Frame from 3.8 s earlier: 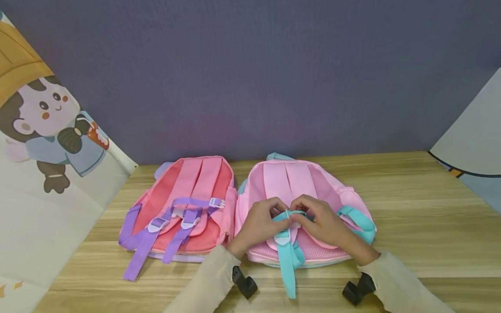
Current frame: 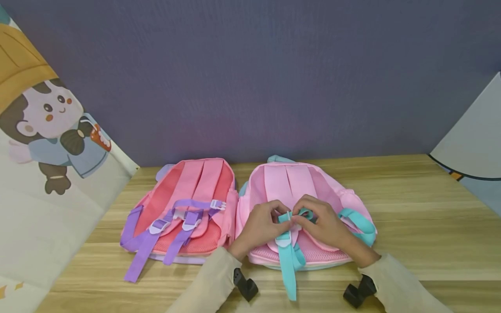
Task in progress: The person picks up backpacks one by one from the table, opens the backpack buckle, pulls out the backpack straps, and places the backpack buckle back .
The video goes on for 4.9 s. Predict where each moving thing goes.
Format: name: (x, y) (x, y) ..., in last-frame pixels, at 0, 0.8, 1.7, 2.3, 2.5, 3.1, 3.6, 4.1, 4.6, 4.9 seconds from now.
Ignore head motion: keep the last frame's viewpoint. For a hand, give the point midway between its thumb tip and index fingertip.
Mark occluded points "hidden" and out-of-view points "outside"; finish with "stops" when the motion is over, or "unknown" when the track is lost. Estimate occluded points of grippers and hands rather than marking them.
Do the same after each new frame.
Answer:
teal backpack chest strap with buckle: (288, 217) (289, 215) (294, 215) (292, 215) (293, 215) (302, 214) (308, 214) (317, 210) (316, 213) (309, 215)
right hand: (295, 220) (297, 217) (295, 218) (297, 219) (299, 216) (310, 200) (326, 193) (341, 204) (337, 215) (332, 209)

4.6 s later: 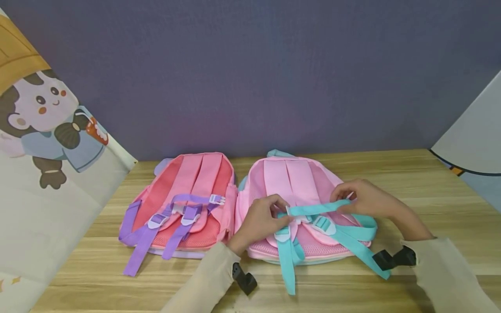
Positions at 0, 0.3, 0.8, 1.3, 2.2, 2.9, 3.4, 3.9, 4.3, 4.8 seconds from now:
teal backpack chest strap with buckle: (315, 209) (309, 211) (304, 211) (299, 212) (297, 211) (298, 210) (299, 209) (300, 209) (302, 207) (303, 206)
left hand: (293, 217) (293, 216) (293, 216) (295, 215) (292, 206) (294, 216) stops
right hand: (337, 210) (332, 205) (305, 208) (291, 214) (291, 214) (295, 214) (296, 213) (298, 212) (303, 210) (305, 210)

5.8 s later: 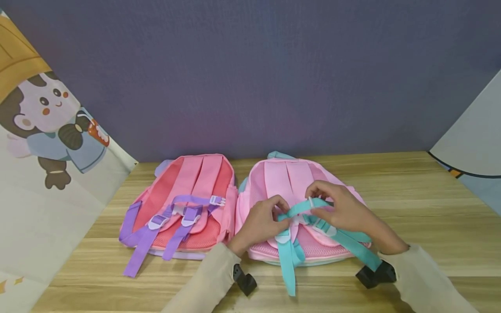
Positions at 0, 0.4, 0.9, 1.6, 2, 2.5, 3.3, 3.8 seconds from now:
teal backpack chest strap with buckle: (307, 206) (309, 207) (311, 207) (316, 207) (318, 207) (320, 206) (322, 208) (322, 213)
right hand: (312, 207) (315, 208) (321, 209) (327, 211) (331, 210) (338, 208) (347, 211) (352, 217)

